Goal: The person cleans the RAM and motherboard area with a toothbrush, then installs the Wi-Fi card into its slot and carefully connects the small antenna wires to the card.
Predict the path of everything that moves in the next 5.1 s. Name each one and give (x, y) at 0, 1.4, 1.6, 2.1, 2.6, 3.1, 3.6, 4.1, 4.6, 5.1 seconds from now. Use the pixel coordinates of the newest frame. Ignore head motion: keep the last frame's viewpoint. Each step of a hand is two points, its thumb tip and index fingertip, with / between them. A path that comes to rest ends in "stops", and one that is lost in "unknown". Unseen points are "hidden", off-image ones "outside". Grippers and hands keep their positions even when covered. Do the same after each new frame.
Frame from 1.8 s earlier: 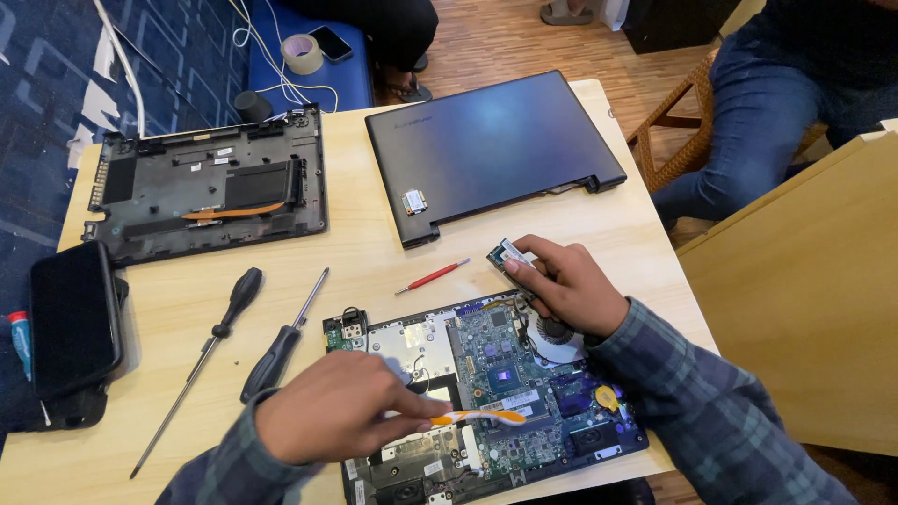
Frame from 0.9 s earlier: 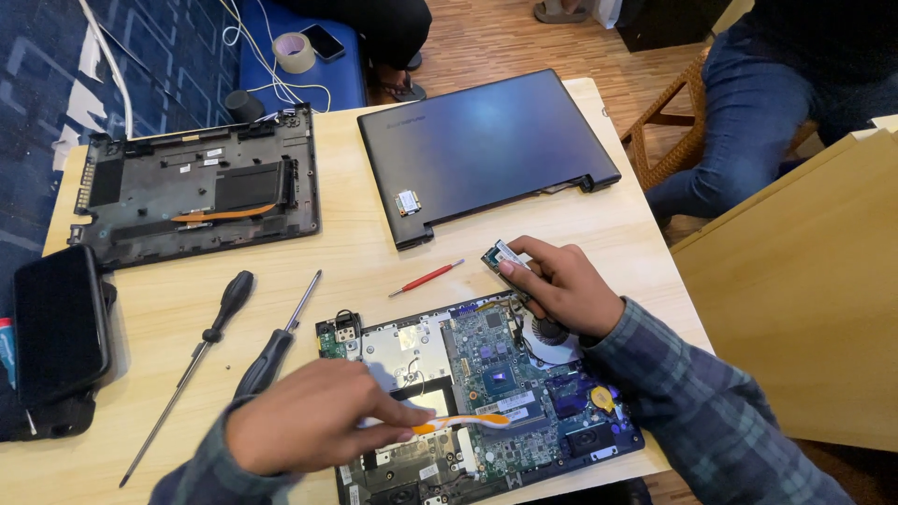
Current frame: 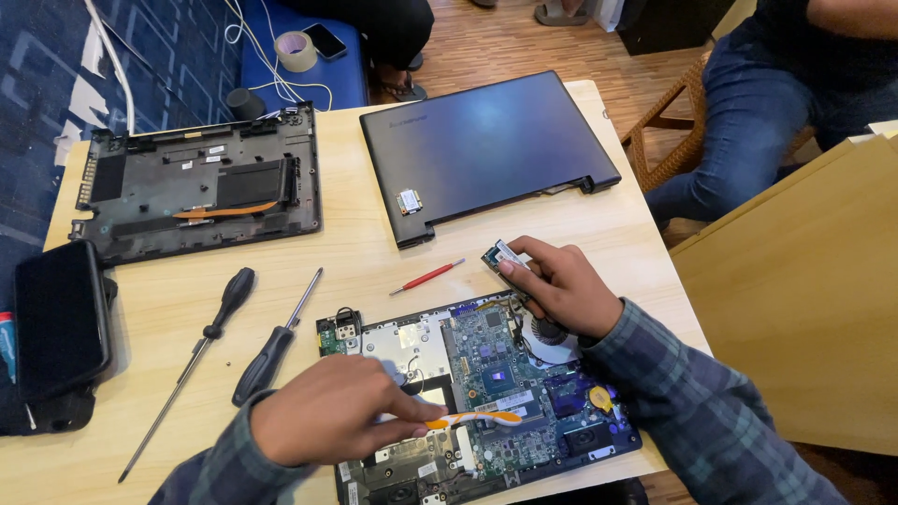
orange and white toothbrush: (446, 421) (450, 422) (419, 415) (468, 431) (487, 404) (471, 381) (458, 352) (444, 326) (429, 300) (429, 309)
RAM module with white label: (507, 261) (506, 261) (504, 258) (499, 265) (500, 262) (502, 263) (503, 259) (499, 261) (511, 268) (497, 295)
left hand: (423, 429)/(445, 415) (430, 435)/(453, 418) (395, 427)/(416, 413) (451, 443)/(470, 429) (446, 407)/(488, 390) (440, 393)/(474, 372) (432, 365)/(462, 342) (415, 344)/(441, 318) (394, 321)/(417, 294) (397, 320)/(426, 298)
right hand: (504, 268)/(503, 267) (502, 268)/(503, 267) (500, 264)/(500, 263) (497, 270)/(498, 273) (498, 268)/(498, 269) (497, 269)/(499, 271) (500, 265)/(501, 266) (494, 266)/(497, 270) (508, 258)/(505, 273) (492, 287)/(488, 305)

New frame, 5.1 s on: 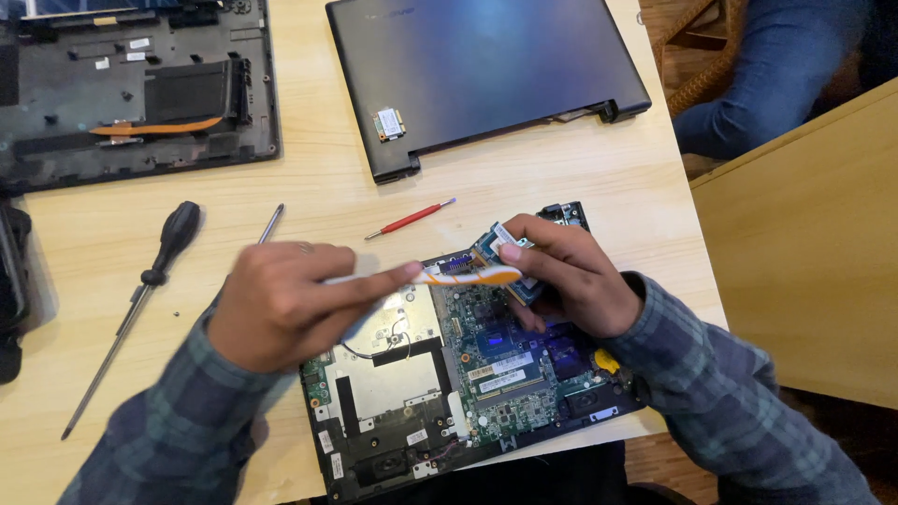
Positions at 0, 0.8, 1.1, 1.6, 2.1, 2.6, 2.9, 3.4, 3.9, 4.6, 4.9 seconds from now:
orange and white toothbrush: (424, 278) (390, 236) (376, 232) (371, 230) (393, 257) (425, 292) (446, 307) (413, 281) (391, 257) (399, 274) (415, 288)
RAM module with white label: (508, 261) (510, 240) (503, 241) (507, 250) (516, 236) (503, 278) (497, 286) (501, 287) (515, 303) (515, 278) (509, 280)
left hand: (384, 289)/(420, 265) (353, 256)/(370, 228) (350, 256)/(361, 222) (346, 255)/(356, 219) (357, 285)/(370, 243) (378, 281)/(423, 269) (384, 284)/(448, 281) (369, 279)/(412, 252) (334, 273)/(389, 239) (375, 273)/(392, 255) (393, 296)/(409, 271)
right hand: (504, 252)/(496, 271) (515, 232)/(504, 237) (505, 251)/(484, 221) (518, 269)/(472, 218) (520, 231)/(472, 253) (508, 258)/(534, 305) (504, 274)/(528, 313) (508, 271)/(528, 311) (517, 281)/(547, 313) (516, 264)/(532, 300) (510, 269)/(538, 295)

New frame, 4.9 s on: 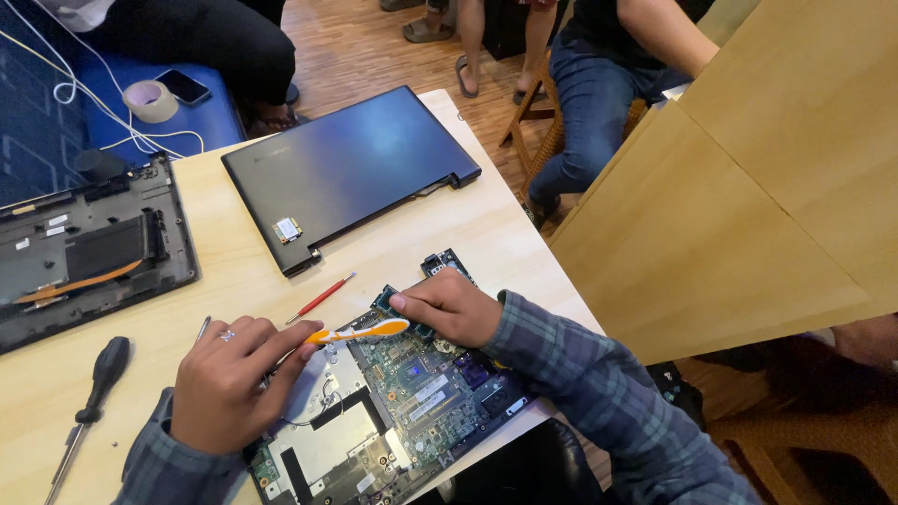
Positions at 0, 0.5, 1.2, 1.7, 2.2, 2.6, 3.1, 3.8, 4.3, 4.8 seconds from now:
orange and white toothbrush: (326, 337) (347, 354) (343, 348) (359, 356) (363, 345) (340, 341) (357, 346) (330, 335) (299, 317) (343, 342)
RAM module with white label: (400, 311) (405, 331) (401, 330) (402, 336) (409, 328) (411, 327) (410, 329) (408, 336) (418, 307) (412, 322)
left hand: (308, 347)/(318, 325) (328, 368)/(337, 337) (311, 355)/(335, 328) (337, 358)/(352, 337) (342, 350)/(352, 328) (313, 343)/(326, 327) (333, 350)/(344, 328) (305, 347)/(319, 313) (273, 322)/(281, 295) (315, 352)/(329, 316)
right hand: (396, 301)/(428, 318) (396, 319)/(432, 335) (398, 323)/(428, 343) (399, 324)/(434, 343) (402, 313)/(434, 342) (405, 299)/(430, 349) (400, 314)/(433, 342) (399, 319)/(428, 343) (411, 285)/(440, 328) (402, 302)/(438, 332)

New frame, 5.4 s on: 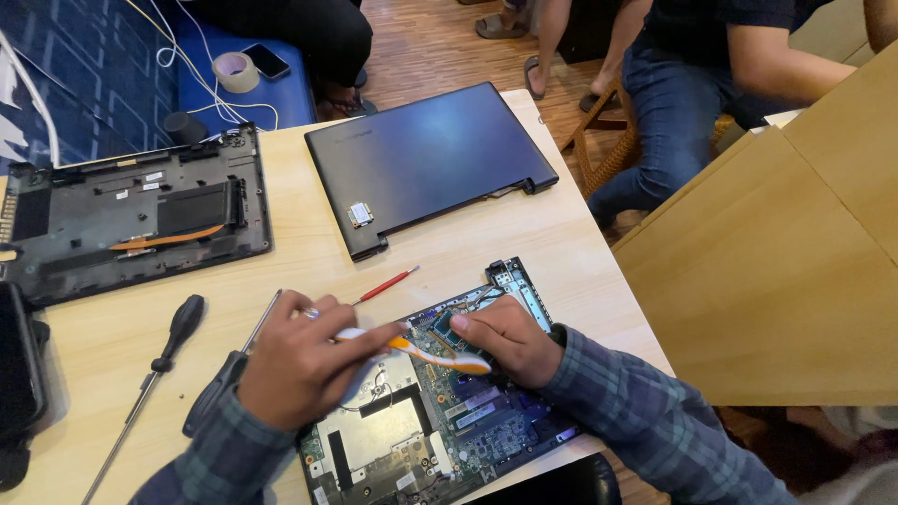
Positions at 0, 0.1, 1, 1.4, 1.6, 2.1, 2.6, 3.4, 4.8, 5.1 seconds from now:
orange and white toothbrush: (410, 348) (407, 343) (399, 333) (389, 341) (409, 375) (415, 443) (421, 421) (367, 335) (374, 397) (432, 420)
RAM module with white label: (460, 335) (459, 336) (459, 338) (450, 337) (440, 349) (423, 351) (440, 341) (440, 344) (453, 402) (453, 401)
left hand: (384, 349)/(404, 323) (379, 342)/(403, 320) (377, 330)/(389, 314) (384, 340)/(385, 301) (407, 365)/(406, 329) (412, 387)/(417, 370) (403, 355)/(423, 354) (371, 344)/(337, 318) (401, 379)/(379, 366) (422, 400)/(428, 391)
right hand: (457, 321)/(484, 355) (456, 321)/(482, 353) (455, 313)/(469, 359) (450, 318)/(461, 357) (441, 357)/(455, 361) (437, 363)/(410, 359) (436, 343)/(451, 353) (439, 333)/(439, 346) (450, 398)/(456, 384) (444, 389)/(449, 384)

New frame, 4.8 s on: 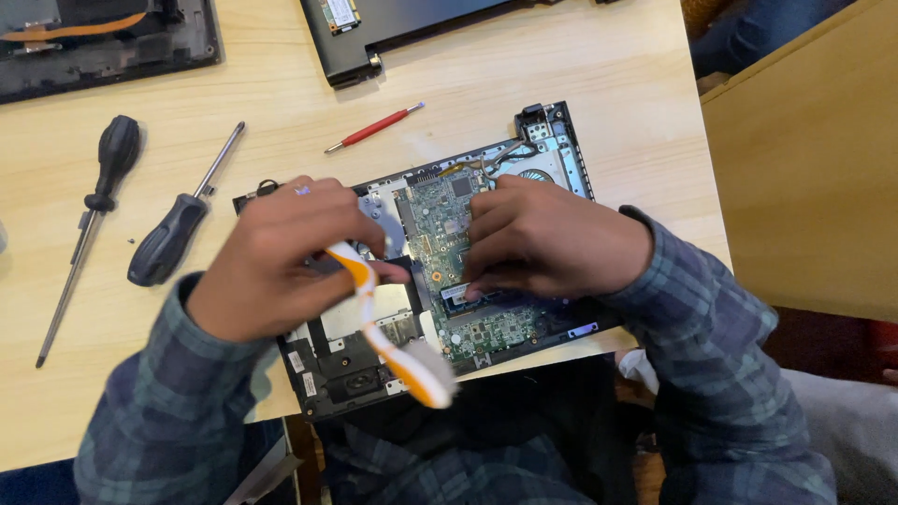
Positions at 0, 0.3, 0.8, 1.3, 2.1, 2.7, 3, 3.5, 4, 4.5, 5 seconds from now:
orange and white toothbrush: (368, 297) (442, 324) (437, 356) (444, 376) (448, 380) (448, 383) (443, 391) (439, 342) (149, 368) (143, 357) (138, 365)
RAM module with white label: (470, 296) (470, 296) (470, 294) (470, 308) stops
left hand: (405, 278)/(375, 258) (431, 301)/(439, 291) (444, 306)/(435, 283) (451, 320)/(436, 287) (453, 328)/(439, 283) (457, 325)/(436, 294) (456, 329)/(445, 300) (438, 329)/(408, 276) (88, 424)/(80, 408) (92, 403)/(88, 373) (86, 416)/(81, 382)
right hand: (468, 301)/(476, 283) (461, 291)/(467, 282) (457, 284)/(460, 280) (457, 292)/(463, 284) (507, 309)/(484, 270) (508, 312)/(498, 276) (507, 313)/(495, 281) (511, 327)/(494, 295) (511, 341)/(487, 309) (501, 340)/(479, 298) (497, 338)/(478, 304)

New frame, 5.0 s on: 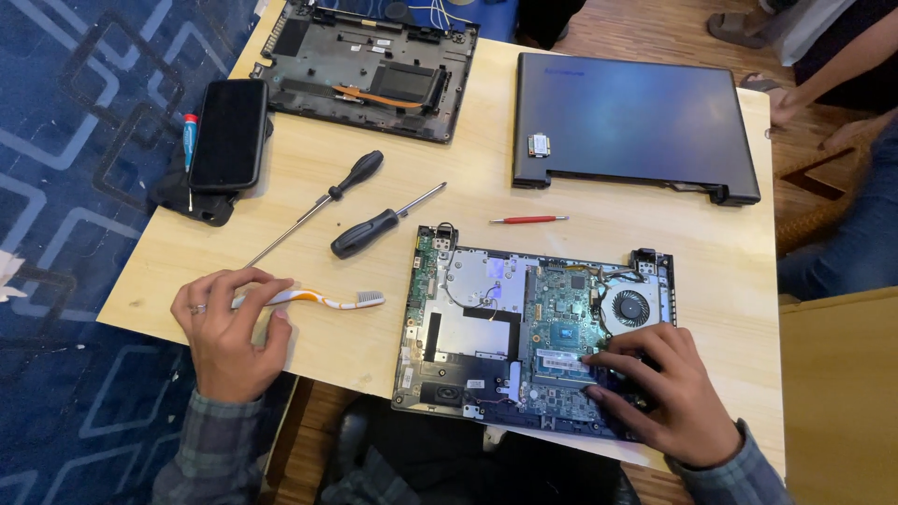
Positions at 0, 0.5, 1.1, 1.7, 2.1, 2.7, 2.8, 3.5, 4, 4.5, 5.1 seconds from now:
red double-ended pry tool: (529, 220) (529, 220) (529, 220) (529, 220) (529, 220) (534, 230) (534, 233) (475, 149) (541, 127) (548, 149) (590, 247)
small Wi-Fi card: (539, 144) (539, 144) (539, 144) (539, 144) (539, 144) (539, 144) (539, 144) (539, 144) (539, 144) (547, 163) hidden
left hand: (274, 310)/(290, 284) (466, 294)/(485, 292) (531, 299)/(536, 290) (534, 273)/(533, 271) (525, 249)/(532, 244) (537, 233)/(541, 227) (533, 235)/(537, 230) (504, 171)/(516, 157) (555, 159)/(540, 139) (558, 172)/(533, 155) (589, 245)/(567, 221)
right hand: (592, 393)/(587, 358) (601, 385)/(601, 361) (602, 372)/(602, 353) (627, 332)/(624, 321) (624, 253)/(626, 249) (615, 249)/(619, 248) (616, 250)/(621, 248) (615, 249)/(618, 249) (609, 249)/(613, 246) (598, 245)/(600, 239) (586, 233)/(584, 234)

